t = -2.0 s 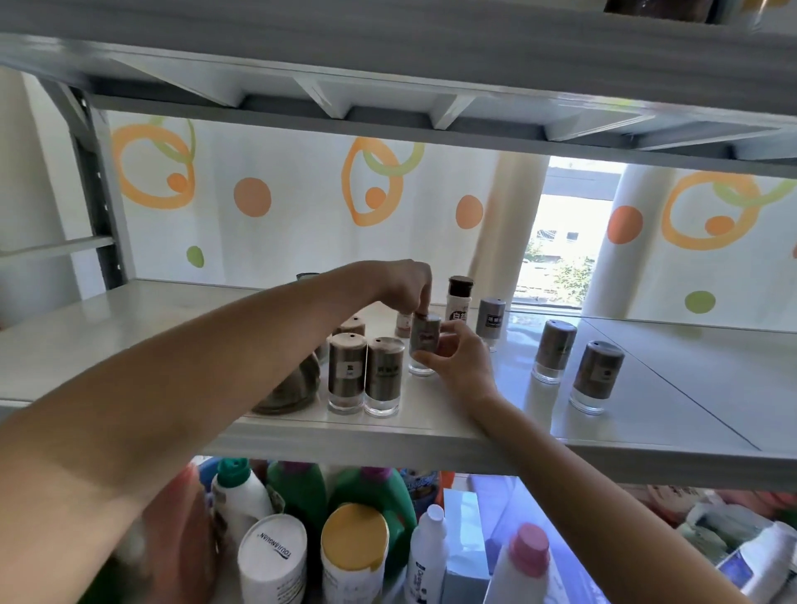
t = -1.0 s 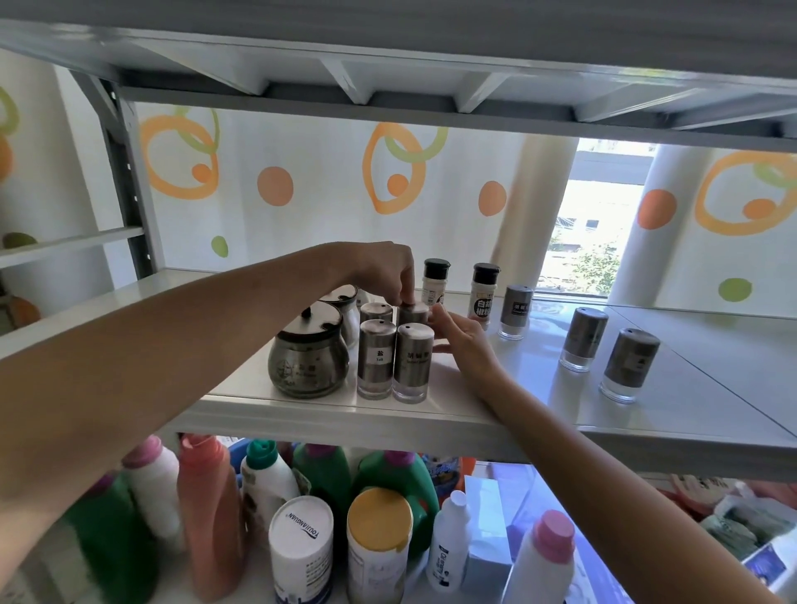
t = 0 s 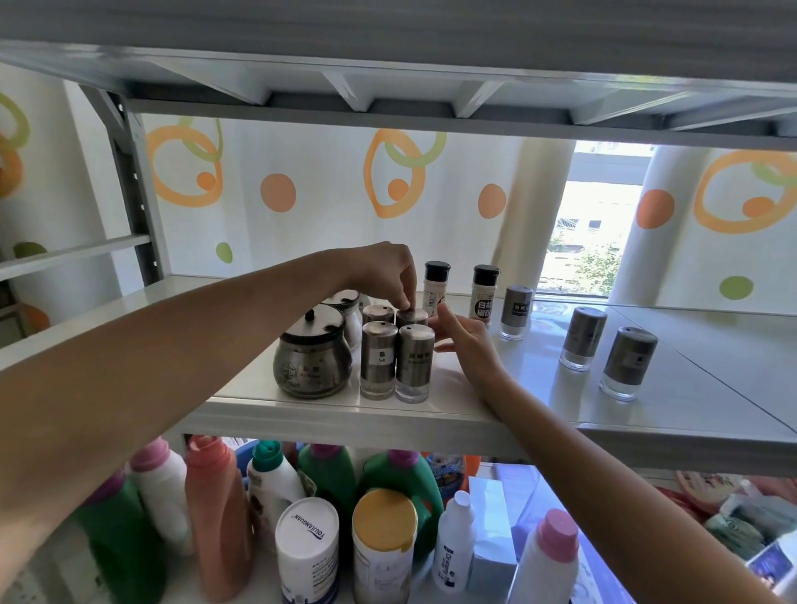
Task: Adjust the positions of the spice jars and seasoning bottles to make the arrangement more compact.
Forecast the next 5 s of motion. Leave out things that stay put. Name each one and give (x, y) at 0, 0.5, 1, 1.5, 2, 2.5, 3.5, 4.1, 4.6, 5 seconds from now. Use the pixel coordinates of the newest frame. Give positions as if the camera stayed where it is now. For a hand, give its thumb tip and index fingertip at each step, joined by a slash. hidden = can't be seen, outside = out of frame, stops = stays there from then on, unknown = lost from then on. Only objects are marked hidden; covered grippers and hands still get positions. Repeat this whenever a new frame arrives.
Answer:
steel shaker with glass base: (628, 362) (628, 362) (624, 362) (503, 342) (427, 303) (407, 299) (381, 302) stops
left hand: (404, 303)/(414, 308) (511, 296)/(530, 271) (595, 326)/(622, 331) (476, 300)/(504, 313) (396, 279)/(426, 293) (375, 276)/(407, 289) (351, 288)/(382, 295) (346, 283)/(381, 296) (452, 268)/(498, 264) (543, 314)/(587, 296)
right hand: (439, 306)/(420, 328) (602, 315)/(659, 295) (598, 362)/(617, 350) (486, 348)/(502, 333) (419, 322)/(430, 312) (413, 322)/(414, 308) (407, 298)/(396, 324) (406, 300)/(405, 323) (552, 328)/(585, 299) (563, 353)/(604, 318)

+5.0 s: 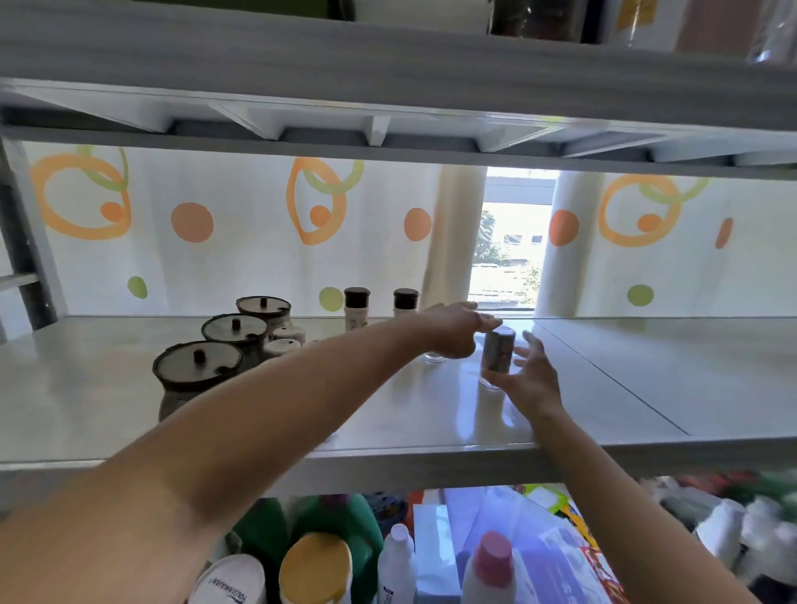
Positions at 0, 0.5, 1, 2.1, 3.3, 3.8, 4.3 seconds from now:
steel shaker with glass base: (497, 356) (450, 360) (364, 351) (323, 333) hidden hidden (321, 334)
steel shaker with dark label: (435, 357) (435, 357) (435, 357) (435, 357) (435, 357) (428, 337) (382, 346)
left hand: (454, 335)/(496, 315) (412, 326)/(444, 333) (325, 310)/(359, 316) (272, 309)/(319, 321) (401, 308)/(437, 298) (400, 308)/(437, 310) (347, 312)/(399, 317)
right hand: (480, 372)/(517, 335) (435, 382)/(450, 361) (351, 376)/(367, 357) (333, 350)/(329, 338) (426, 346)/(456, 305) (421, 349)/(430, 332) (376, 365)/(392, 342)

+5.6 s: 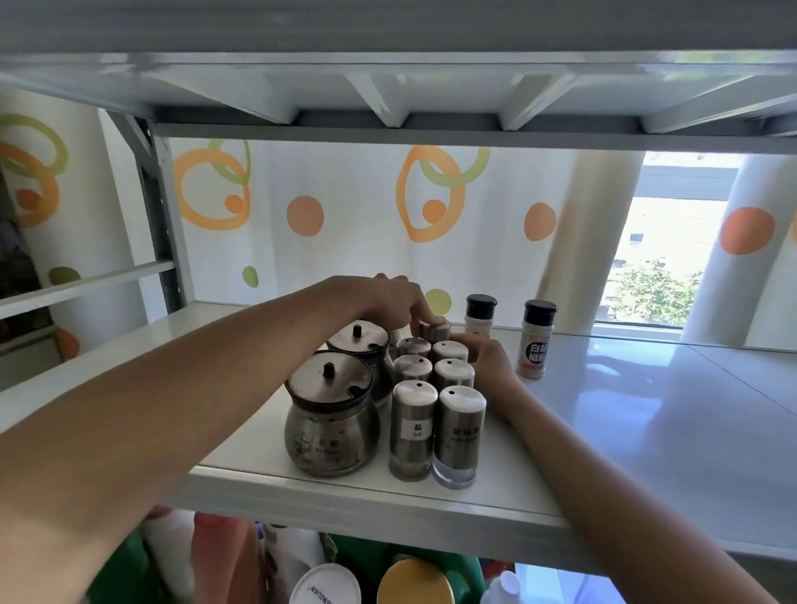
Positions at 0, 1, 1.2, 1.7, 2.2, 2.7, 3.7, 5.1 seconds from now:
steel shaker with dark label: (436, 333) (416, 333) stops
black-capped seasoning bottle: (478, 318) (478, 318) (478, 318) (478, 318) (478, 318) (476, 331) (444, 328) (446, 329)
left hand: (391, 309)/(445, 324) (370, 301)/(416, 325) (373, 301)/(418, 324) (373, 300)/(420, 328) (444, 298)/(488, 287) (433, 295)/(481, 293) (396, 308)/(454, 316) (494, 300)/(532, 298)
right hand: (437, 364)/(431, 347) (434, 369)/(441, 367) (436, 371)/(440, 369) (444, 369)/(435, 358) (484, 360)/(498, 353) (474, 364)/(487, 334) (456, 371)/(449, 359) (525, 357)/(542, 347)

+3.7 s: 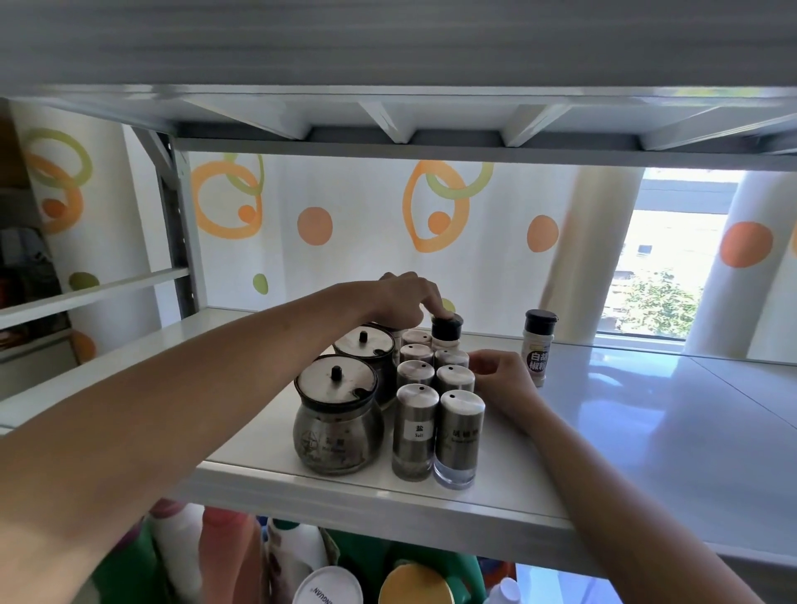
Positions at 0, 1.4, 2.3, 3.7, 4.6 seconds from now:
black-capped white pepper bottle: (537, 346) (535, 345) (435, 318) (419, 327) (420, 323)
left hand: (401, 315)/(457, 324) (496, 309)/(533, 307) (411, 284)/(445, 299) (384, 290)/(434, 304) (298, 313)/(326, 322)
right hand: (458, 377)/(451, 365) (526, 365)/(543, 355) (448, 366)/(439, 365) (444, 371)/(450, 375) (497, 335)/(475, 341)

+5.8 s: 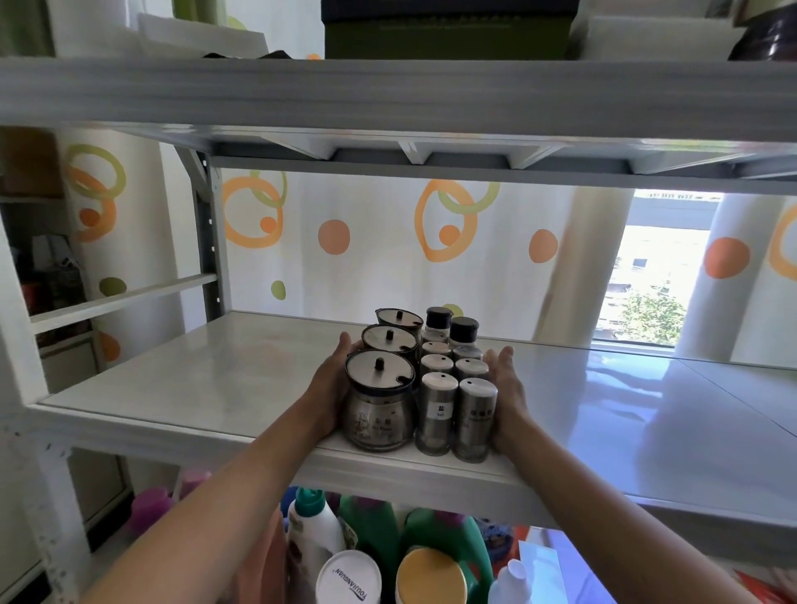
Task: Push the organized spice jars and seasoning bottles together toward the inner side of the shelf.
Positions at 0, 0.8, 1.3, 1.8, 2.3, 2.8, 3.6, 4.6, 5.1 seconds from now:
round steel spice jar with lid: (379, 403) (379, 388) (379, 387) (380, 382) (381, 379) (382, 371) (380, 387) stops
steel shaker with white label: (436, 413) (437, 400) (436, 396) (437, 392) (437, 389) (437, 381) (433, 395) stops
steel shaker with black lettering: (474, 420) (475, 402) (472, 395) (473, 390) (472, 386) (470, 378) (468, 399) stops
left hand: (349, 335)/(385, 349) (385, 443)/(419, 427) (368, 440)/(419, 422) (378, 427)/(423, 421) (380, 422)/(422, 418) (381, 411)/(419, 410) (287, 313)/(309, 315) (352, 330)/(392, 338) (345, 324)/(384, 333)
right hand: (500, 344)/(462, 355) (487, 398)/(431, 423) (473, 397)/(417, 425) (460, 386)/(411, 420) (459, 384)/(412, 414) (456, 376)/(413, 406) (586, 379)/(552, 383) (496, 336)/(445, 348) (499, 329)/(439, 343)

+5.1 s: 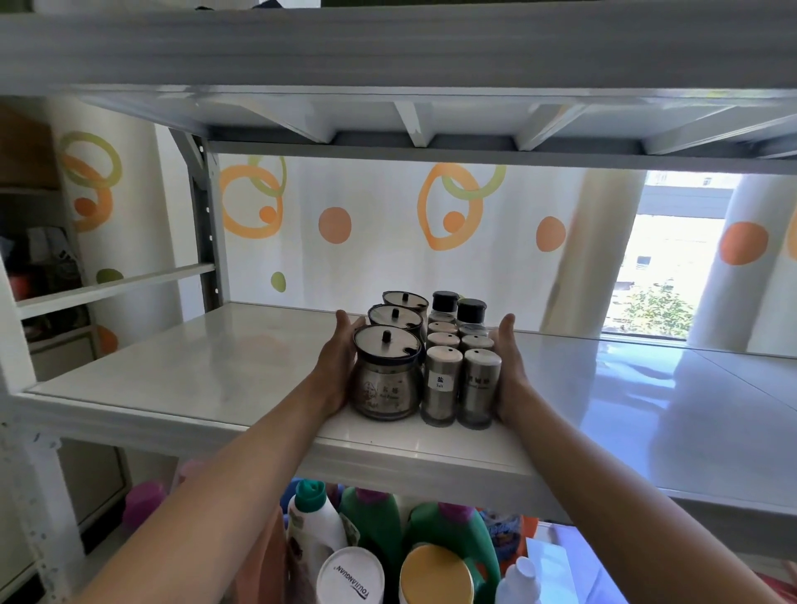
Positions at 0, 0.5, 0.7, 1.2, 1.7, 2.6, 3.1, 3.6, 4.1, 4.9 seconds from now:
round steel spice jar with lid: (385, 376) (386, 375) (386, 374) (387, 365) (387, 365) (387, 365) (387, 365) (387, 365) (383, 354) (381, 368)
steel shaker with white label: (441, 385) (441, 385) (441, 386) (443, 381) (443, 381) (443, 381) (443, 381) (443, 381) (442, 366) (439, 379)
steel shaker with black lettering: (478, 389) (478, 388) (478, 388) (479, 381) (479, 381) (479, 381) (479, 381) (479, 381) (479, 360) (473, 382)
left hand: (346, 310)/(387, 320) (360, 315)/(396, 335) (351, 309)/(381, 323) (351, 286)/(361, 304) (364, 296)/(392, 321) (347, 300)/(389, 316) (303, 311)/(339, 317) (383, 414)/(416, 403) (377, 405)/(413, 395) (344, 353)/(361, 361)
right hand: (508, 314)/(444, 330) (502, 310)/(440, 321) (502, 311)/(442, 330) (511, 303)/(472, 317) (484, 290)/(436, 315) (507, 310)/(473, 333) (537, 342)/(498, 349) (483, 368)/(430, 413) (464, 357)/(409, 397) (533, 351)/(481, 383)

